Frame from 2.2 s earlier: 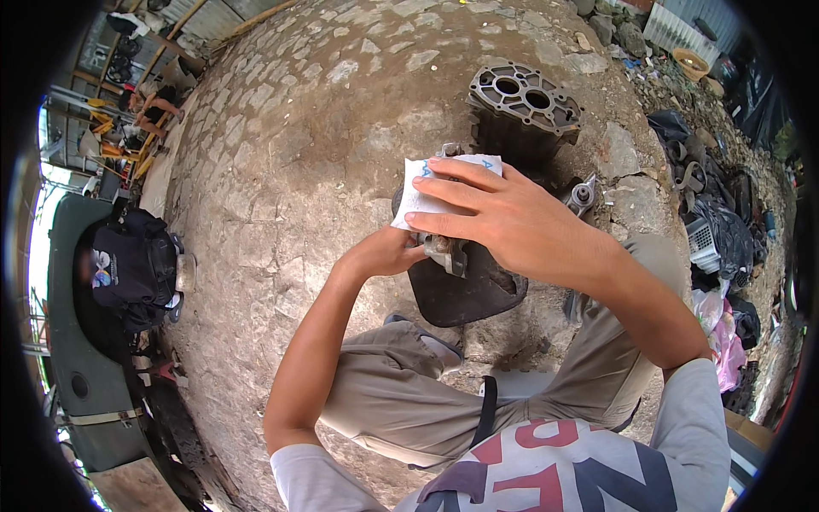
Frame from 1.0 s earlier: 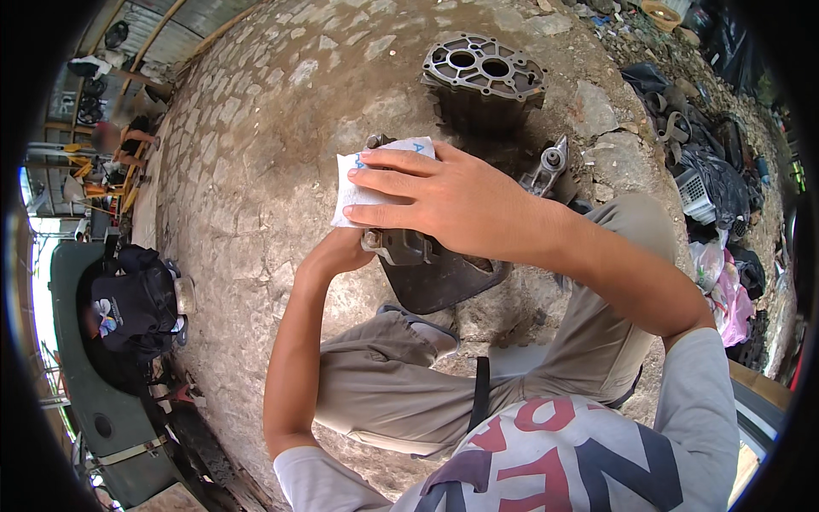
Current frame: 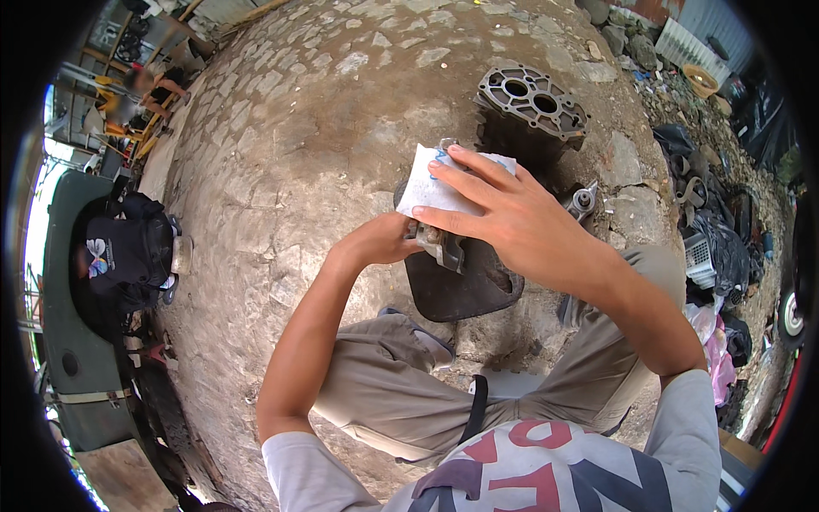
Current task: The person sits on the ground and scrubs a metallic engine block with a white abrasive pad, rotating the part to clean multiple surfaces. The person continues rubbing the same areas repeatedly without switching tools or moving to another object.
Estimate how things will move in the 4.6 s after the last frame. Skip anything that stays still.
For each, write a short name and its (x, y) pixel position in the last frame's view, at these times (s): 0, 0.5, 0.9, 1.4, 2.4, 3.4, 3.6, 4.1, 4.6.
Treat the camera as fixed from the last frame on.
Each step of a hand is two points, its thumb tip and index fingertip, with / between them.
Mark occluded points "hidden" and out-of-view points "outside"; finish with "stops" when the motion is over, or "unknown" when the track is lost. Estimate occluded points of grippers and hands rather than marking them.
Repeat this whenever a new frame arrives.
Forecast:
left hand: (415, 244)/(424, 221) (422, 181)/(423, 138) (434, 182)/(444, 154) (431, 184)/(444, 156) (427, 191)/(440, 159) (420, 199)/(428, 155) (429, 214)/(431, 155) (428, 214)/(432, 154) (404, 189)/(412, 156)
right hand: (486, 222)/(424, 213) (480, 220)/(428, 205) (492, 224)/(453, 210) (486, 219)/(448, 205) (481, 215)/(438, 202) (483, 223)/(437, 213) (482, 228)/(432, 221) (474, 214)/(435, 204) (473, 215)/(432, 200)

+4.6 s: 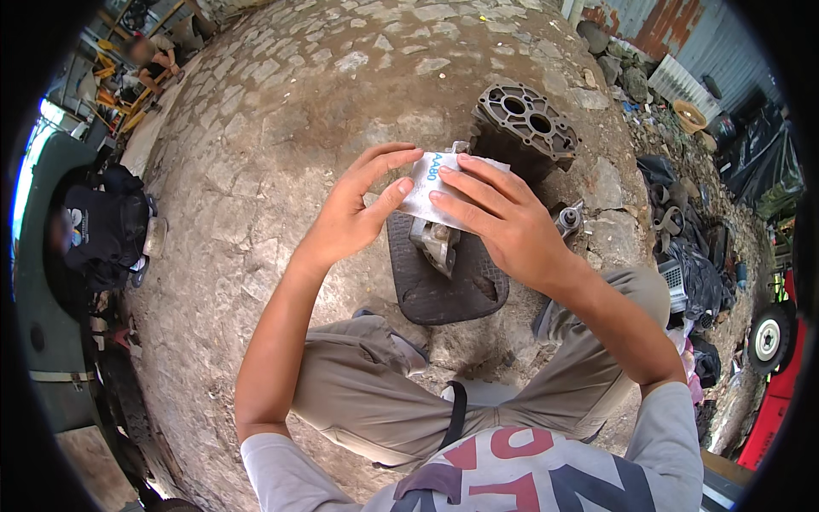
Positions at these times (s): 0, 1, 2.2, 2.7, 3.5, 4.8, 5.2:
white sandpaper sheet: (448, 189) (451, 183) (447, 184) (453, 174) (452, 189) (465, 181) (468, 180)
left hand: (410, 186)/(419, 155) (402, 177)/(411, 152) (420, 159)/(429, 145) (407, 156)/(415, 142) (419, 194)/(429, 173) (430, 232)/(418, 140) (433, 219)/(441, 153)
right hand: (473, 219)/(437, 200) (483, 226)/(438, 211) (472, 230)/(444, 201) (483, 203)/(455, 179) (475, 228)/(438, 197) (478, 223)/(442, 198) (473, 232)/(444, 211)

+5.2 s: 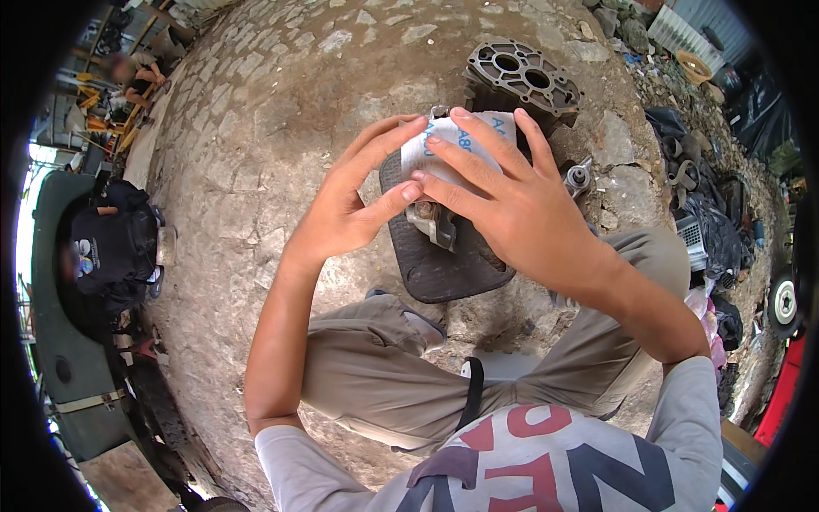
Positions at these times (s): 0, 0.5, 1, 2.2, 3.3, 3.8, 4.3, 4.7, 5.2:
white sandpaper sheet: (454, 147) (462, 147) (467, 141) (462, 131) (456, 148) (473, 132) (466, 134) stops
small silver metal engine part: (433, 215) (427, 211) (424, 213) (435, 199) (442, 208) (428, 190) (425, 192) (420, 195) (421, 209)
left hand: (420, 194)/(421, 121) (419, 189)/(422, 129) (405, 162)/(422, 129) (417, 227)/(433, 163) (374, 168)/(365, 167) (398, 423)/(417, 422) (377, 479)/(378, 481) (411, 495)/(418, 501) (404, 213)/(420, 179)
right hand: (466, 203)/(431, 184) (472, 200)/(436, 189) (475, 198)/(440, 184) (478, 185)/(441, 165) (468, 198)/(432, 175) (481, 190)/(441, 167) (480, 189)/(440, 168) stops

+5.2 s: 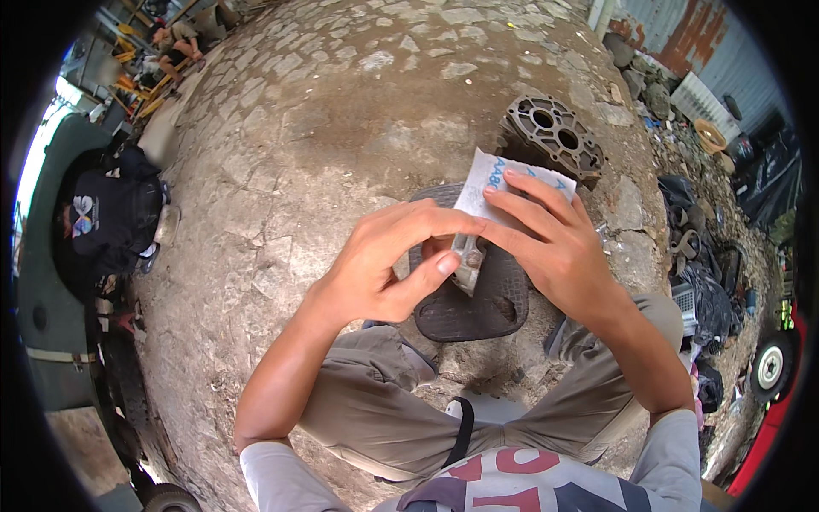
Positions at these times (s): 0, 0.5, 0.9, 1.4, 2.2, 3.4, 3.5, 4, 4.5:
white sandpaper sheet: (512, 192) (509, 197) (511, 183) (512, 188) (495, 207) (488, 213) stops
left hand: (456, 258)/(473, 229) (455, 212)/(463, 201) (462, 207)/(466, 194) (468, 214)/(475, 191) (451, 221)/(467, 173) stops
right hand: (515, 244)/(482, 224) (512, 243)/(486, 228) (522, 231)/(496, 216) (522, 238)/(494, 222) (508, 245)/(478, 213) (490, 253)/(468, 216) (488, 254)/(467, 215) (487, 254)/(466, 214) (491, 247)/(466, 213)

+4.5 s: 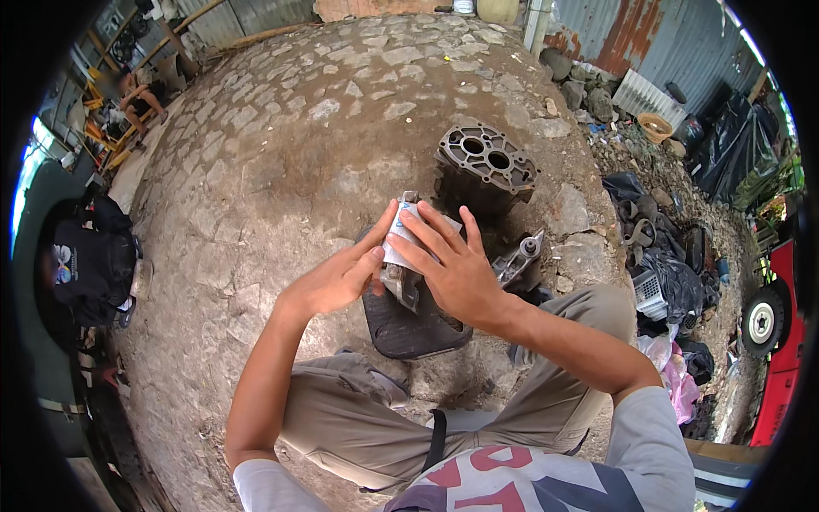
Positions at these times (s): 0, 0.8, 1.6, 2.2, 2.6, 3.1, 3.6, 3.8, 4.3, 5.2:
left hand: (385, 247)/(391, 207) (384, 239)/(400, 201) (383, 239)/(401, 201) (387, 240)/(405, 202) (387, 242)/(404, 202) (386, 242)/(397, 198) (364, 446)/(381, 451) (358, 466)/(355, 465) (359, 464)/(351, 459) (373, 243)/(387, 228)

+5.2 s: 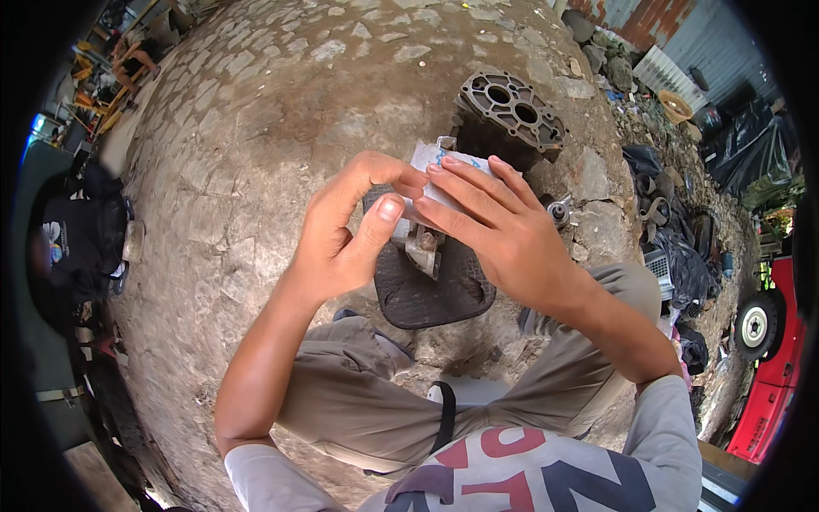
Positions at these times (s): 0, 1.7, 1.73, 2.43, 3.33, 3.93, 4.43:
left hand: (398, 204)/(414, 183) (428, 194)/(446, 154) (428, 195)/(446, 155) (415, 192)/(432, 151) stops
right hand: (463, 237)/(422, 210) (485, 225)/(440, 205) (485, 226)/(440, 206) (464, 239)/(420, 212) (470, 230)/(423, 209) stops

